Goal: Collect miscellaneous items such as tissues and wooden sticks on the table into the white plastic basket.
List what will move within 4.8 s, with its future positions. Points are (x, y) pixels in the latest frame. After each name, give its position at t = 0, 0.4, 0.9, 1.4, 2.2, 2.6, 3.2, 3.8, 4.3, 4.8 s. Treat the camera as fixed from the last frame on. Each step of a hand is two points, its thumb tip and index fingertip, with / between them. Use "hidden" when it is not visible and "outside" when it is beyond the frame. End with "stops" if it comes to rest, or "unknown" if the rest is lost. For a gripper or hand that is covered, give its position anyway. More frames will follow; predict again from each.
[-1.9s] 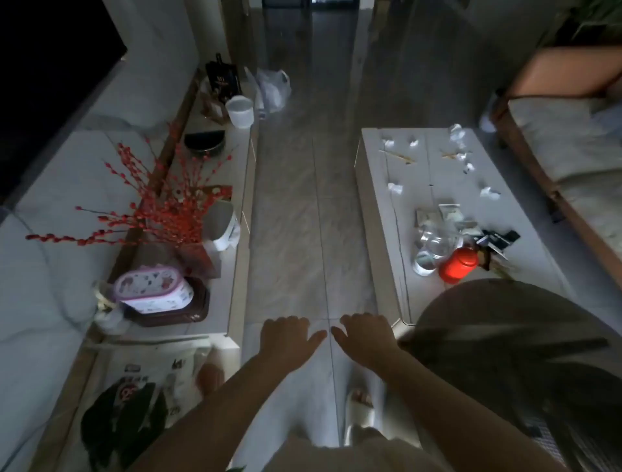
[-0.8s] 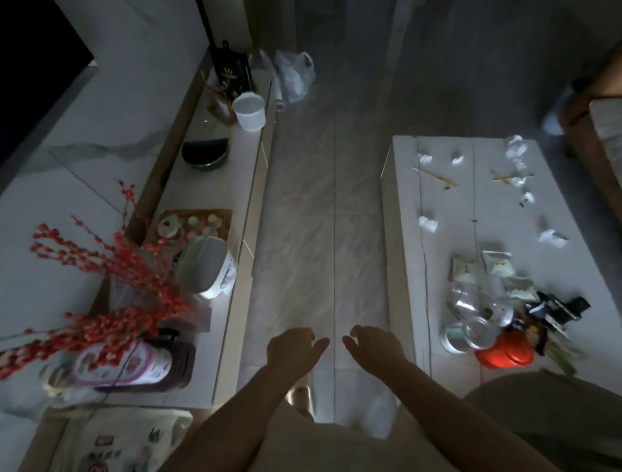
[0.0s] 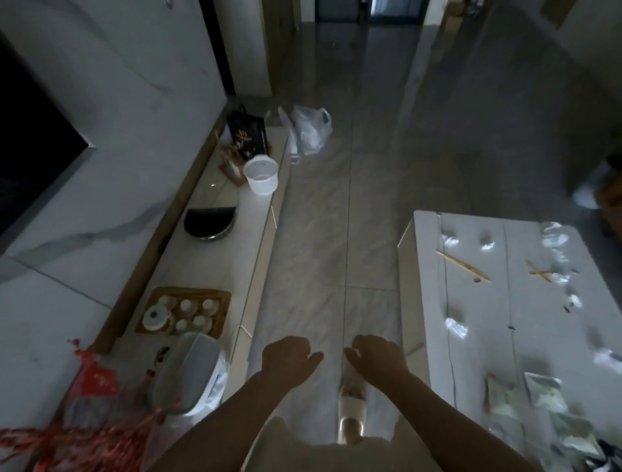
white plastic basket: (261, 174) (261, 174) (261, 174) (261, 174) (261, 174) (261, 174) (263, 175) (277, 170) (323, 154) (389, 161)
left hand: (322, 347)/(306, 348) (325, 283)/(310, 292) (283, 223)/(271, 234) (286, 182)/(276, 194) (283, 142)/(278, 154) (260, 137)/(256, 145) (254, 165)/(241, 167) (264, 156)/(259, 159) (307, 136)/(305, 137) (377, 141)/(378, 142)
right hand: (346, 345)/(354, 345) (343, 282)/(351, 286) (309, 219)/(318, 224) (298, 179)/(306, 185) (299, 144)/(306, 149) (277, 133)/(283, 138) (274, 157)/(279, 159) (289, 154)/(292, 158) (338, 143)/(340, 145) (406, 155)/(409, 158)

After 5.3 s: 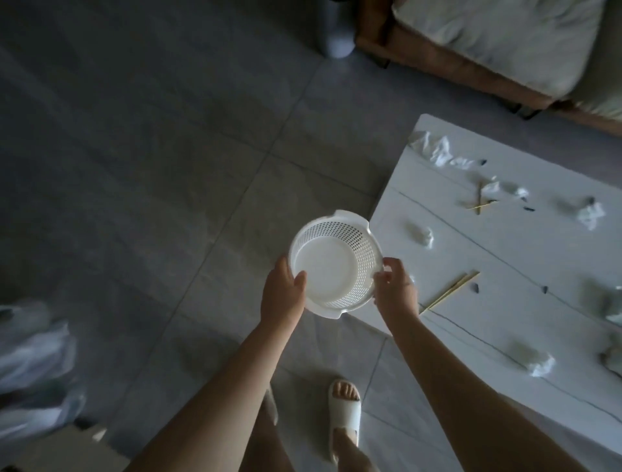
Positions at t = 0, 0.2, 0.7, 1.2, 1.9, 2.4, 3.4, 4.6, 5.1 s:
white plastic basket: (335, 265) (345, 245) (320, 228) (316, 248) (322, 246) (355, 229) (403, 185) (400, 174) (379, 144)
crumpled white tissue ball: (406, 283) (406, 283) (406, 283) (406, 283) (406, 283) (407, 283) (392, 188) stops
dark sunflower seed: hidden hidden hidden (354, 264) (358, 251) (370, 224) hidden hidden hidden
left hand: (302, 273)/(296, 261) (310, 244)/(309, 237) (287, 210)/(295, 201) (295, 230)/(302, 221) (303, 228)/(310, 221) (341, 206)/(346, 202) (400, 153)/(408, 150) (399, 141)/(407, 139) (373, 114)/(378, 114)
right hand: (380, 271)/(378, 261) (383, 253)/(385, 246) (357, 240)/(355, 240) (354, 268)/(359, 266) (359, 251)/(359, 250) (405, 278)/(414, 276) (442, 230)/(444, 231) (455, 153)/(459, 157) (436, 138)/(444, 137)

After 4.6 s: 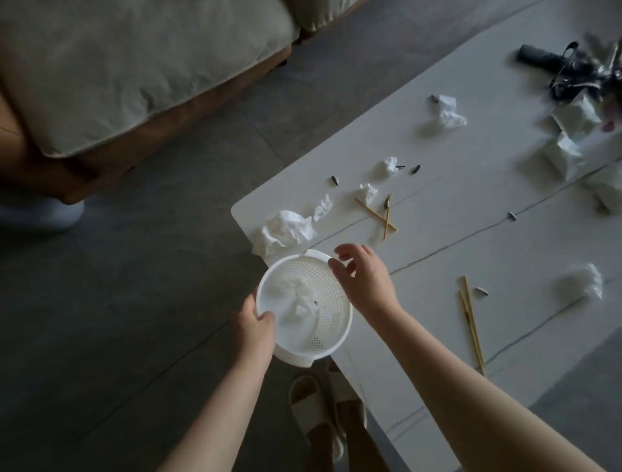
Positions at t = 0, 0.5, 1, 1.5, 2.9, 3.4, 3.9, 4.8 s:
white plastic basket: (304, 308) (239, 304) (237, 282) (275, 222) (293, 147) (294, 149) (310, 139) (378, 136)
large crumpled white tissue: (284, 232) (278, 230) (294, 231) (264, 209) (295, 152) stops
left hand: (268, 314)/(267, 290) (203, 320)/(207, 306) (201, 300)/(204, 291) (228, 221)/(239, 220) (266, 131)/(267, 114) (262, 130)/(266, 112) (280, 120)/(285, 98) (348, 113)/(355, 96)
right hand: (331, 258)/(335, 247) (282, 235)/(283, 219) (306, 231)/(301, 221) (277, 221)/(267, 203) (314, 149)/(319, 138) (368, 191)/(377, 181) (383, 171)/(382, 161) (435, 128)/(443, 117)

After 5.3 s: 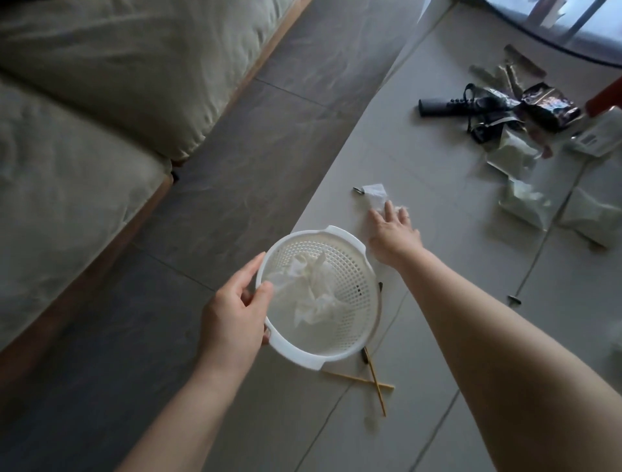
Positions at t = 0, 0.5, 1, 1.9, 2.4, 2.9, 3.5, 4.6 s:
white plastic basket: (319, 297) (362, 311) (476, 397) (508, 441) (401, 463) (244, 458) (258, 441) (495, 424)
crumpled tissue with flat flap: (383, 202) (449, 259) hidden hidden hidden hidden hidden hidden
pair of long wooden sticks: (538, 465) (538, 465) (538, 465) outside outside (495, 420) stops
pair of short wooden sticks: (373, 382) (373, 382) (373, 382) (373, 382) (373, 382) (373, 382) (370, 361) (421, 411)
left hand: (265, 282)/(269, 251) (306, 292)/(308, 257) (416, 362)/(419, 318) (453, 406)/(457, 360) (338, 433)/(338, 380) (173, 455)/(176, 405) (196, 428)/(199, 383) (442, 380)/(451, 341)
right hand: (380, 237)/(372, 205) (447, 275)/(452, 260) (567, 471)/(566, 445) outside (442, 434)/(417, 413) (398, 392)/(395, 377) (381, 394)/(383, 389) (596, 419)/(604, 385)

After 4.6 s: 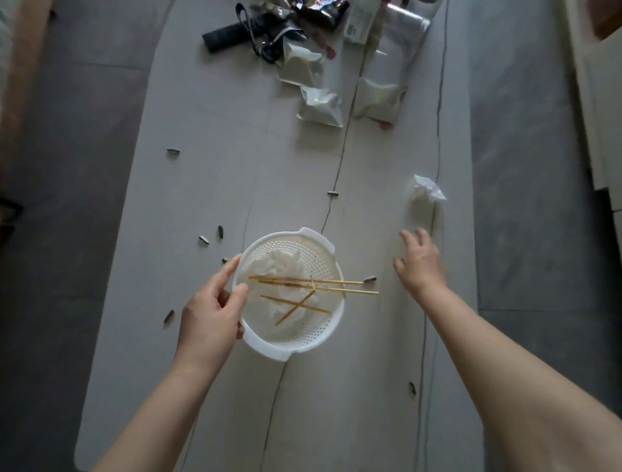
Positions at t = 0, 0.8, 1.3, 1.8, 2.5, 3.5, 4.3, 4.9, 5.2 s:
white plastic basket: (289, 293) (316, 278) (293, 331) (236, 408) (236, 370) (175, 280) (68, 309) (13, 259) (18, 241)
pointed crumpled white tissue: (428, 189) (391, 223) hidden hidden hidden hidden hidden hidden hidden
dark sunflower seed: (369, 279) (369, 279) (369, 279) (369, 279) (351, 266) hidden hidden hidden hidden
left hand: (240, 280)/(238, 249) (268, 268)/(266, 236) (238, 316)/(237, 280) (185, 402)/(183, 359) (186, 367)/(178, 329) (120, 297)/(100, 263) (4, 336)/outside outside outside
right hand: (399, 256)/(403, 230) (386, 226)/(395, 223) (355, 310)/(352, 296) (414, 403)/(425, 388) (353, 275)/(359, 261) (259, 268)/(253, 242) (213, 259)/(202, 225) (177, 201)/(172, 171) (159, 181)/(165, 152)

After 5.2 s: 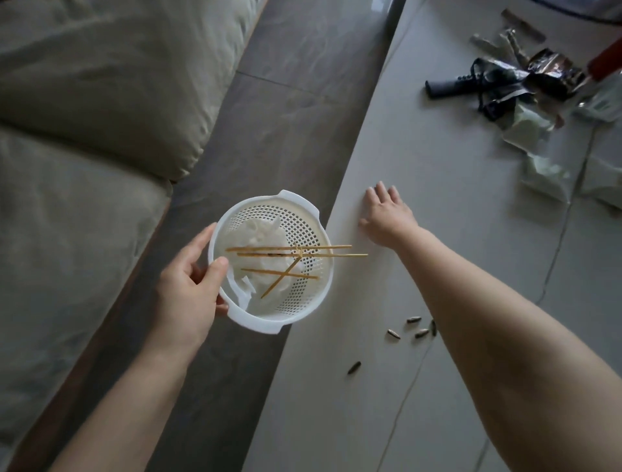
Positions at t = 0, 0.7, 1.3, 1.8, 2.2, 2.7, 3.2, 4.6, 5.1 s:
white plastic basket: (271, 261) (315, 299) (350, 331) (380, 346) (388, 352) (393, 354) (399, 364) (384, 343) (405, 363)
dark sunflower seed: (355, 367) (383, 351) hidden hidden hidden hidden hidden hidden hidden
left hand: (221, 257)/(216, 221) (263, 292)/(259, 252) (298, 322)/(303, 284) (332, 334)/(334, 291) (339, 339)/(341, 298) (343, 339)/(342, 298) (351, 351)/(350, 307) (333, 332)/(336, 292) (354, 352)/(353, 309)
right hand: (363, 217)/(370, 187) (388, 403)/(379, 349) (425, 387)/(425, 331) (439, 372)/(436, 328) (455, 371)/(477, 351) (435, 354)/(442, 341) (502, 357)/(495, 353) (454, 318)/(457, 321) (512, 337)/(508, 336)

